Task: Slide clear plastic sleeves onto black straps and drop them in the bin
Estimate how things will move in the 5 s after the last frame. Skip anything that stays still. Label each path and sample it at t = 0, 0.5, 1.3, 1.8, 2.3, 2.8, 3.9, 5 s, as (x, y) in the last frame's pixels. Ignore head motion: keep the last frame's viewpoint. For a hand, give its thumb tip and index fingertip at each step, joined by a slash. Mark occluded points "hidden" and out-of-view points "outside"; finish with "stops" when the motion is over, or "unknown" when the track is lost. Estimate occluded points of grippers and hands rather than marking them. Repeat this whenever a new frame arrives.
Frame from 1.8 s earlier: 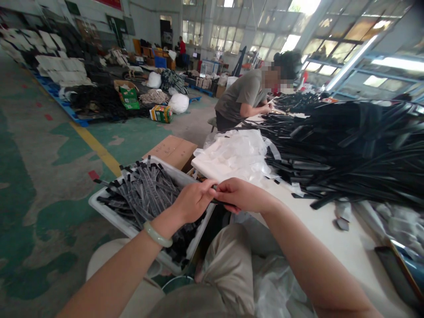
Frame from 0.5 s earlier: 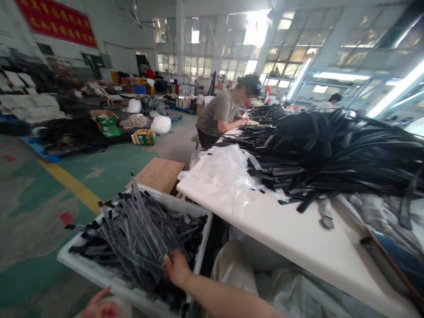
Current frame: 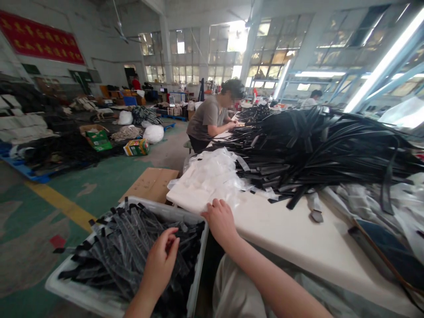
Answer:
clear plastic sleeve: (211, 196) (212, 219) hidden hidden (166, 251) (175, 270) (181, 293) (183, 306)
black strap: (298, 193) (298, 193) (298, 193) (298, 193) (283, 208) (256, 234) (236, 225) (246, 233)
left hand: (176, 238)/(177, 231) (203, 225)/(210, 225) unknown
right hand: (204, 213)/(205, 210) (212, 229)/(210, 229) (208, 184)/(206, 177) (242, 188)/(242, 185) unknown

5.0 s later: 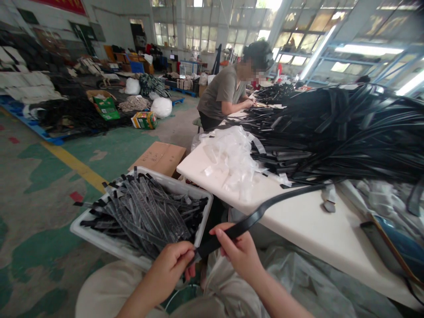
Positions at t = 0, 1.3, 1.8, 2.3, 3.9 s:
clear plastic sleeve: (191, 263) (159, 259) (145, 267) (154, 278) hidden
black strap: (261, 210) (206, 262) (193, 272) (191, 265) hidden
left hand: (198, 251)/(194, 271) (214, 276)/(216, 263) (203, 278)/(206, 261) (214, 268)/(200, 257) unknown
right hand: (215, 230)/(210, 235) (219, 255)/(218, 255) unknown

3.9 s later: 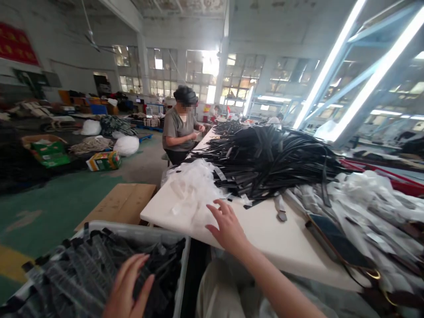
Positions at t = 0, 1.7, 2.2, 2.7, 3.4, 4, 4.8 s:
clear plastic sleeve: hidden hidden hidden (219, 289) (203, 313) outside outside
black strap: hidden (275, 170) (273, 177) (270, 187) (253, 210) (256, 223) (231, 305)
right hand: (208, 227)/(203, 217) (256, 184)/(256, 187) unknown

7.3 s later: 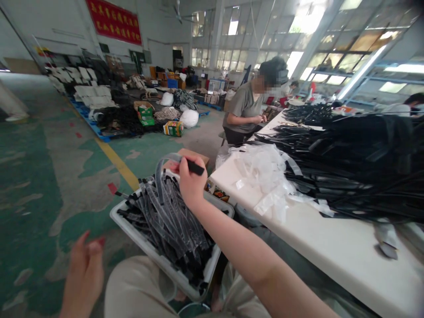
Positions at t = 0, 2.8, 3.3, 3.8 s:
black strap: hidden hidden (375, 191) (347, 235)
right hand: (183, 159)/(184, 159) (295, 198)/(289, 196) (348, 188)/(347, 195) (292, 241)/(288, 245)

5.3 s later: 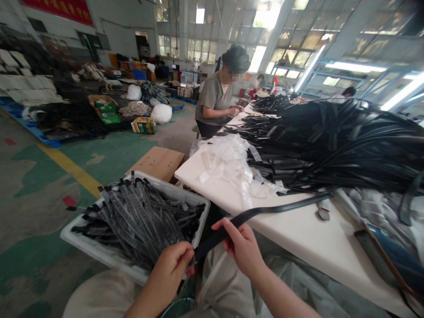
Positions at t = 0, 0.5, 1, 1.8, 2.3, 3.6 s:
clear plastic sleeve: (190, 263) (185, 261) (144, 267) (152, 249) hidden hidden
black strap: (252, 213) (236, 235) (215, 256) (207, 236) (193, 229) hidden
left hand: (195, 248)/(192, 267) (189, 246)/(184, 266) (194, 271)/(193, 251) (182, 235)/(197, 224) (180, 225)/(197, 213) (185, 224)/(188, 212)
right hand: (222, 220)/(210, 232) (242, 223)/(227, 226) (247, 233)/(232, 237) (185, 231)/(187, 236) (175, 229)/(180, 233) (243, 214)/(243, 201)

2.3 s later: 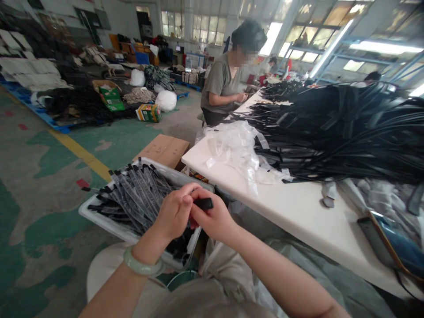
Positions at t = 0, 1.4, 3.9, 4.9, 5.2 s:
clear plastic sleeve: hidden (254, 170) (213, 228) (210, 237) (209, 240)
black strap: hidden hidden (310, 169) (295, 177) (295, 178)
left hand: (191, 198)/(204, 191) (191, 203)/(194, 192) (213, 229)/(202, 238) (209, 241)/(204, 245) (208, 244)/(205, 247)
right hand: (185, 203)/(189, 207) (247, 196)/(248, 184) (233, 215)/(234, 222) (215, 233)/(225, 239) (214, 229)/(226, 237)

